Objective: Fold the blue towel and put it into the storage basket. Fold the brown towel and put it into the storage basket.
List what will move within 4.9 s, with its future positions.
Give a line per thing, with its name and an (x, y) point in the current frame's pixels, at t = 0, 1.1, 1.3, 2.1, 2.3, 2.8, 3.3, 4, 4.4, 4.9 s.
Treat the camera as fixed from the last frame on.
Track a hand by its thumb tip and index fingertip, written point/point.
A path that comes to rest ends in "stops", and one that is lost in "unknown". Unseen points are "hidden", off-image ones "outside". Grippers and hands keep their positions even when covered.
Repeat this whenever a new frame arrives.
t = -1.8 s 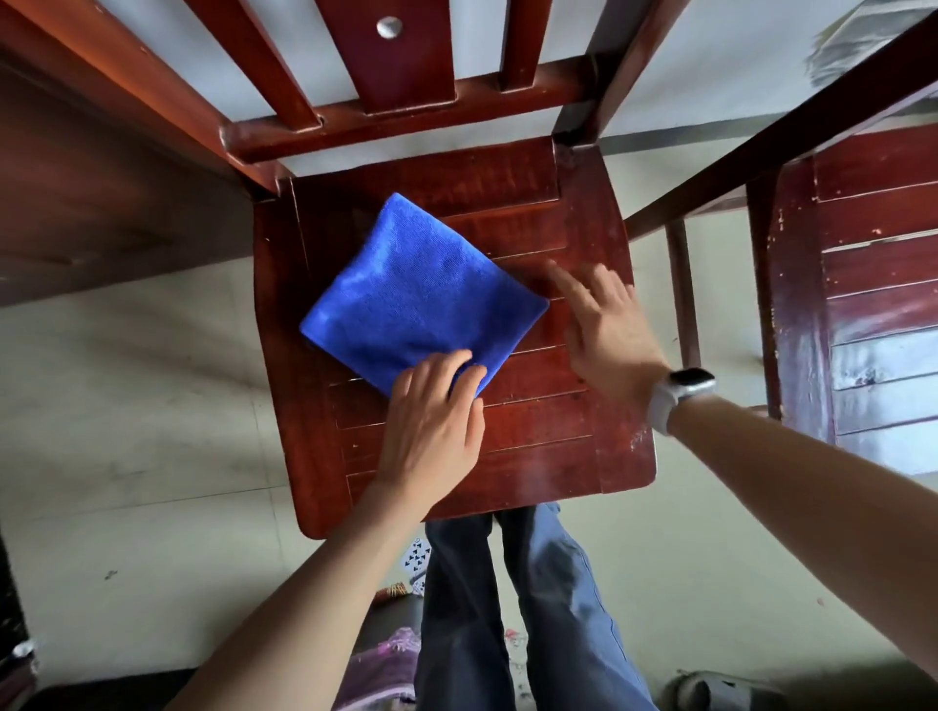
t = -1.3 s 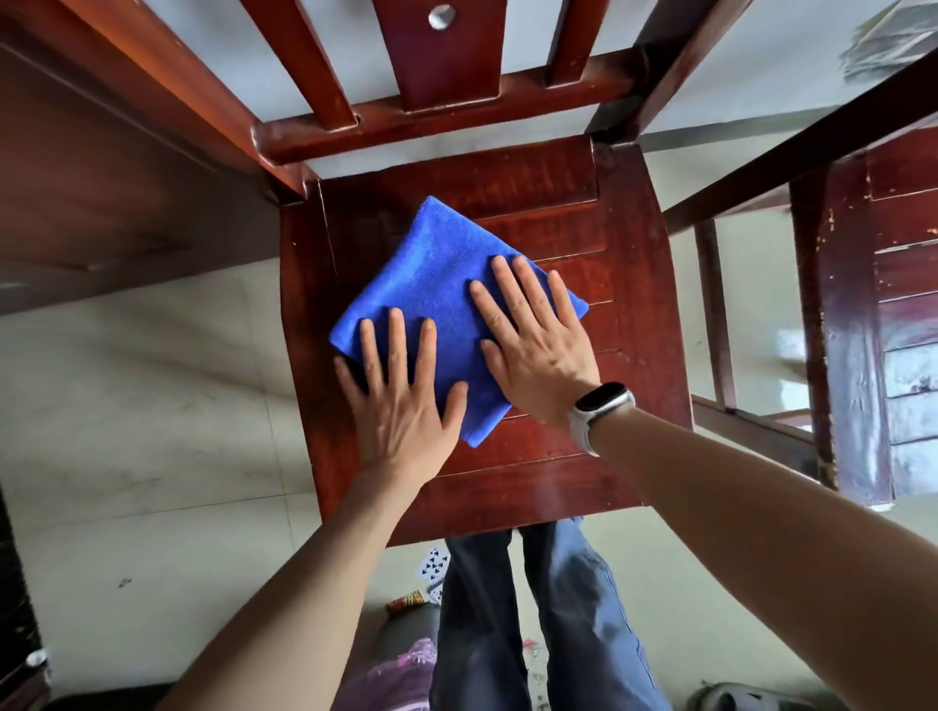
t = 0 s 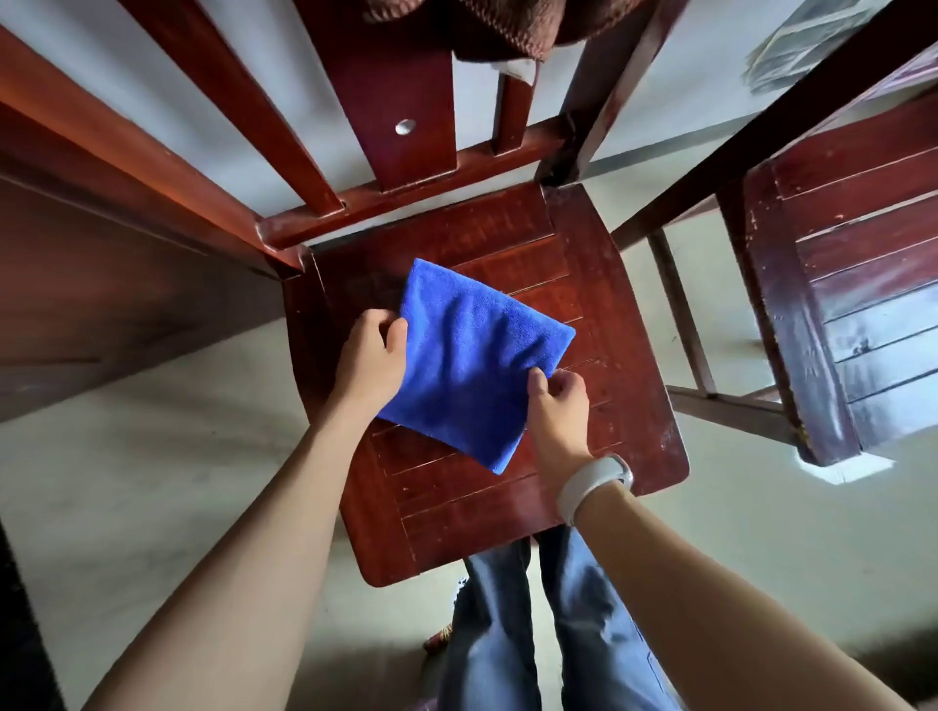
blue towel: (472, 364) outside hidden hidden hidden outside outside outside stops
left hand: (398, 320)/(396, 318) outside unknown
right hand: (538, 366)/(541, 377) outside unknown

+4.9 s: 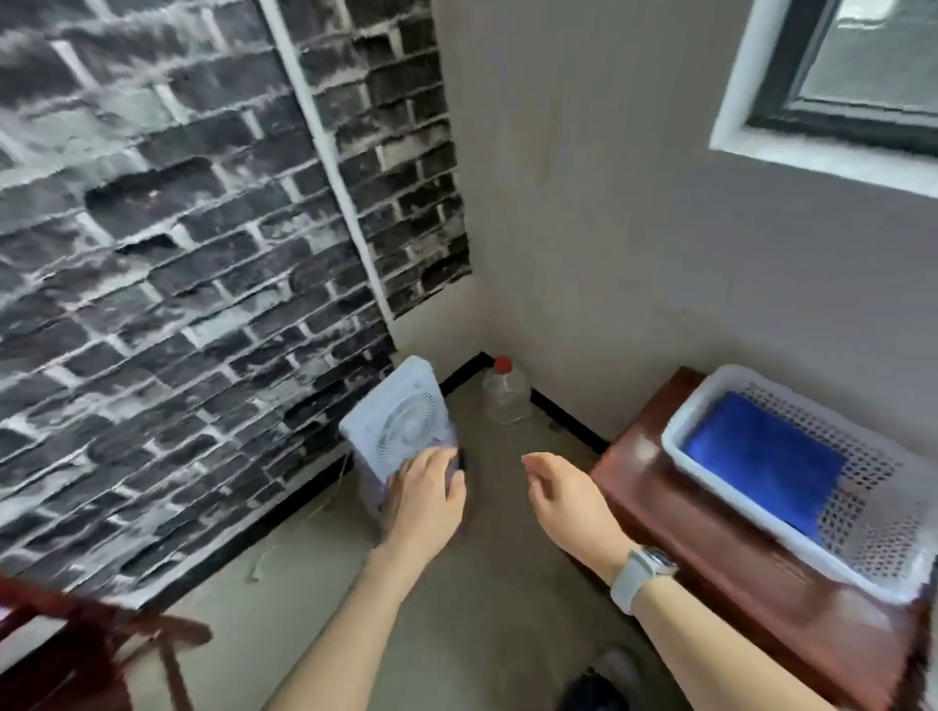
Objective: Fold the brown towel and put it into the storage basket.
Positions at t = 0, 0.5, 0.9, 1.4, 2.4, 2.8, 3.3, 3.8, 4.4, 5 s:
left hand: (456, 469)/(452, 446) outside outside outside outside outside outside outside outside unknown
right hand: (537, 476)/(523, 465) outside outside outside outside outside outside outside outside outside

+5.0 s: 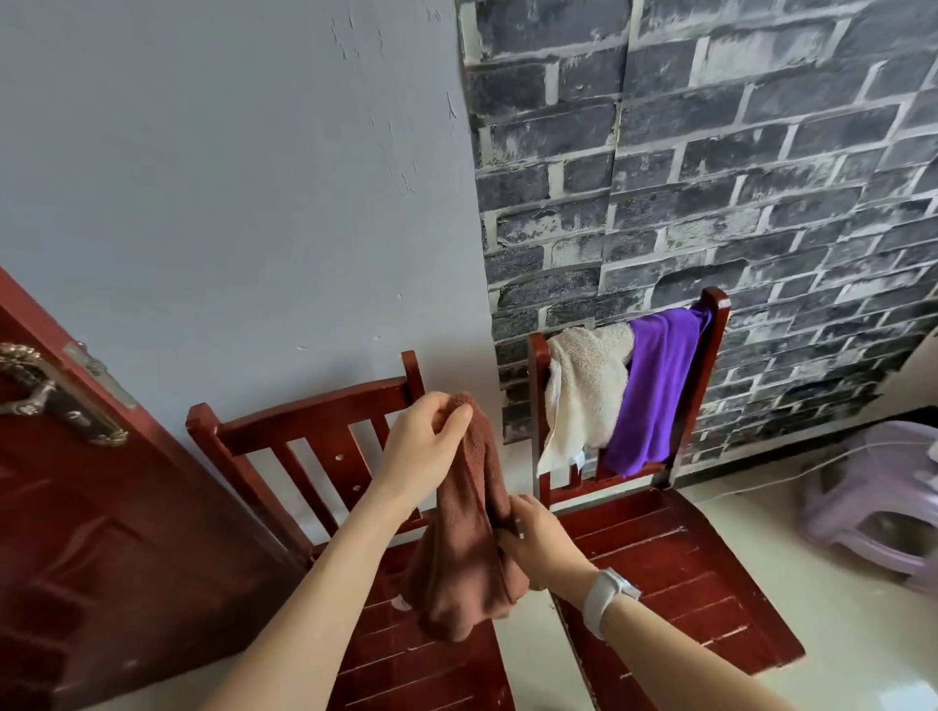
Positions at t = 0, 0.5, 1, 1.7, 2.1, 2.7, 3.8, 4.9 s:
brown towel: (463, 535) (468, 540) (517, 571) (467, 528) (463, 530) (450, 498) (363, 489) (404, 657)
left hand: (465, 400)/(468, 407) (429, 486)/(428, 470) (475, 489)/(472, 482) (386, 478)/(390, 471) (315, 485)/(318, 478) (295, 447)/(301, 423) (235, 501)/(237, 494) outside
right hand: (499, 531)/(501, 521) (450, 455)/(446, 455) (520, 509)/(519, 489) (530, 436)/(531, 452) (580, 436)/(572, 417) (593, 414)/(578, 397) (481, 435)/(473, 430) outside

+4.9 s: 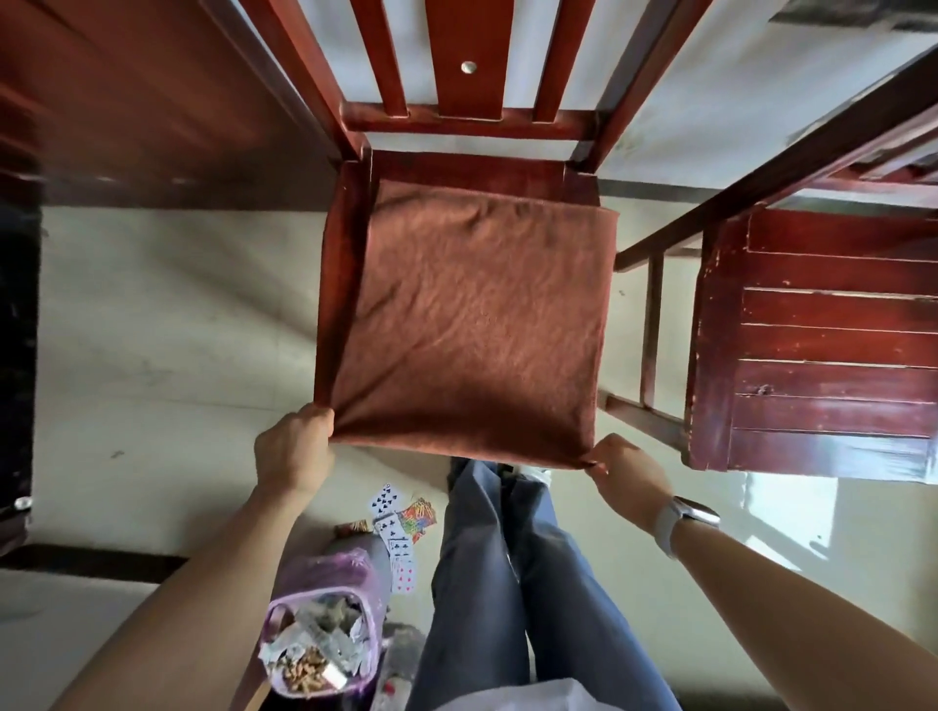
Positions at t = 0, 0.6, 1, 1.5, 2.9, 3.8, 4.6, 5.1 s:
brown towel: (476, 323) (467, 318) (470, 318) (471, 317) (466, 323) (471, 251) hidden hidden
left hand: (306, 440)/(323, 431) (374, 301)/(384, 296) (402, 220)/(404, 193) (402, 218)/(402, 211) (383, 244)/(380, 239) (195, 174)/(191, 156) unknown
right hand: (595, 457)/(580, 452) (572, 362)/(551, 355) (584, 248)/(571, 210) (589, 235)/(584, 226) (597, 245)/(599, 245) (817, 179)/(802, 160) unknown

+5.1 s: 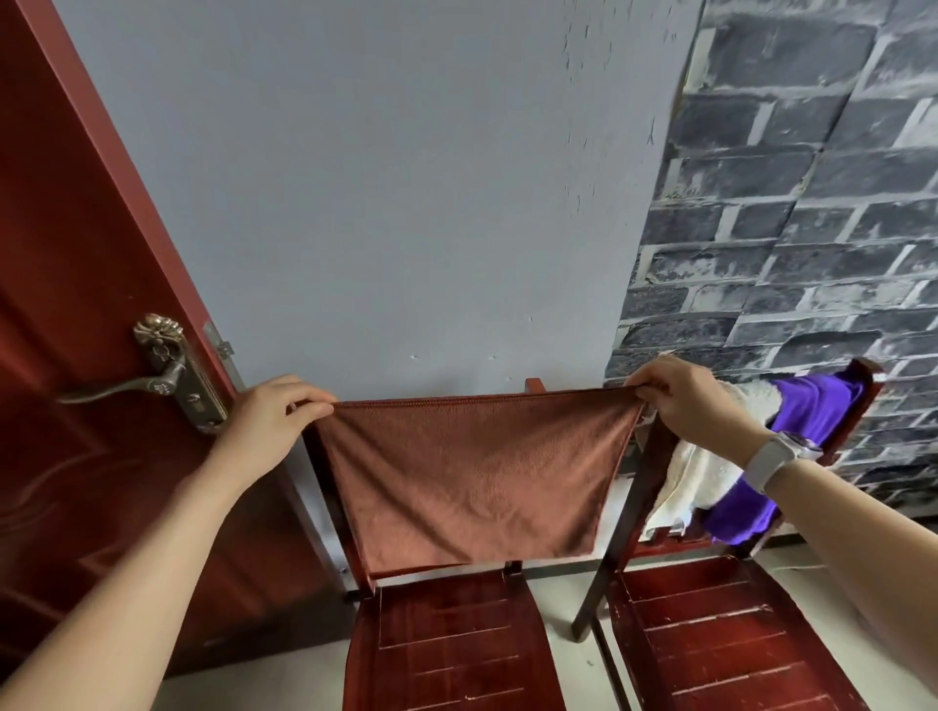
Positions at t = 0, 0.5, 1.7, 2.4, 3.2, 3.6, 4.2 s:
brown towel: (478, 476) (446, 504) (457, 690) (460, 679) (460, 671) stops
left hand: (329, 408)/(337, 406) (323, 478)/(330, 478) outside/(370, 710) (371, 636)/(376, 635) (379, 622)/(374, 612) (427, 657)/(426, 626) (415, 666)/(404, 632)
right hand: (642, 392)/(626, 387) (582, 459)/(569, 458) (565, 697)/(556, 694) (544, 617)/(540, 613) (541, 605)/(545, 591) (474, 659)/(466, 630) (556, 634)/(561, 625)

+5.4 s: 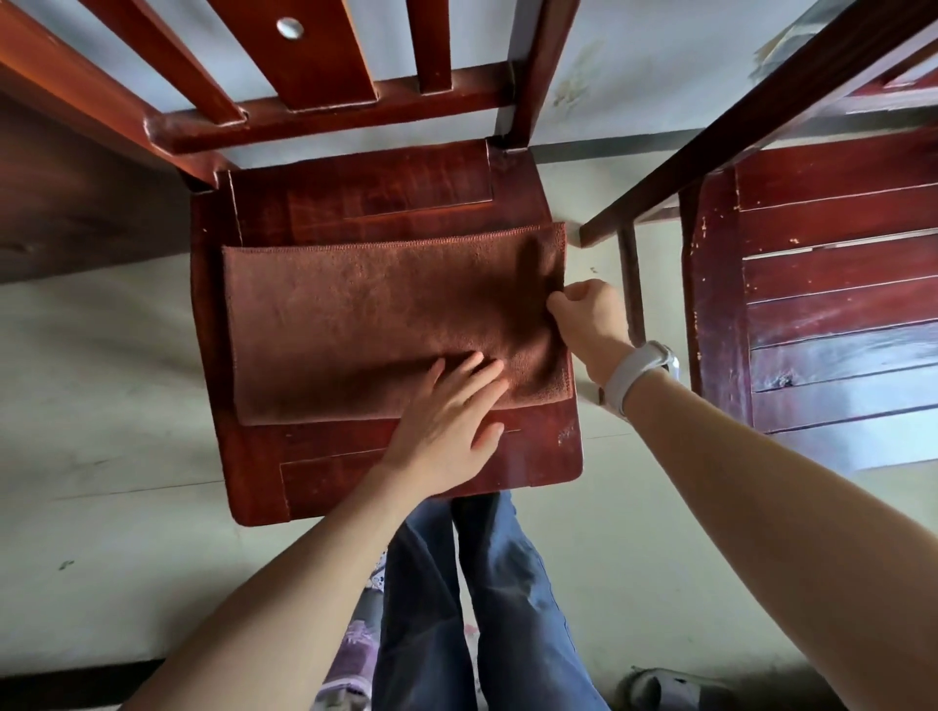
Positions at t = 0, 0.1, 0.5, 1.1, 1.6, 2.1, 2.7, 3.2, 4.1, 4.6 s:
brown towel: (399, 325) (397, 327) (323, 323) (324, 326) (309, 337) (307, 342) (314, 333) (326, 325) (419, 283) (415, 288)
left hand: (500, 421)/(506, 378) (489, 393)/(491, 365) (280, 372)/(334, 358) (307, 365)/(286, 360) (248, 410)/(257, 406) (229, 404)/(236, 406) (352, 369)/(295, 328) (292, 336)/(267, 282) (380, 303)/(361, 237) (328, 244)/(318, 230)
right hand: (554, 305)/(560, 315) (548, 299)/(545, 297) (338, 292)/(332, 290) (334, 227)/(350, 233) (228, 255)/(239, 243) (224, 253)/(238, 232) (315, 308)/(279, 277) (378, 337)/(408, 337) (434, 300)/(442, 244) (495, 306)/(514, 294)

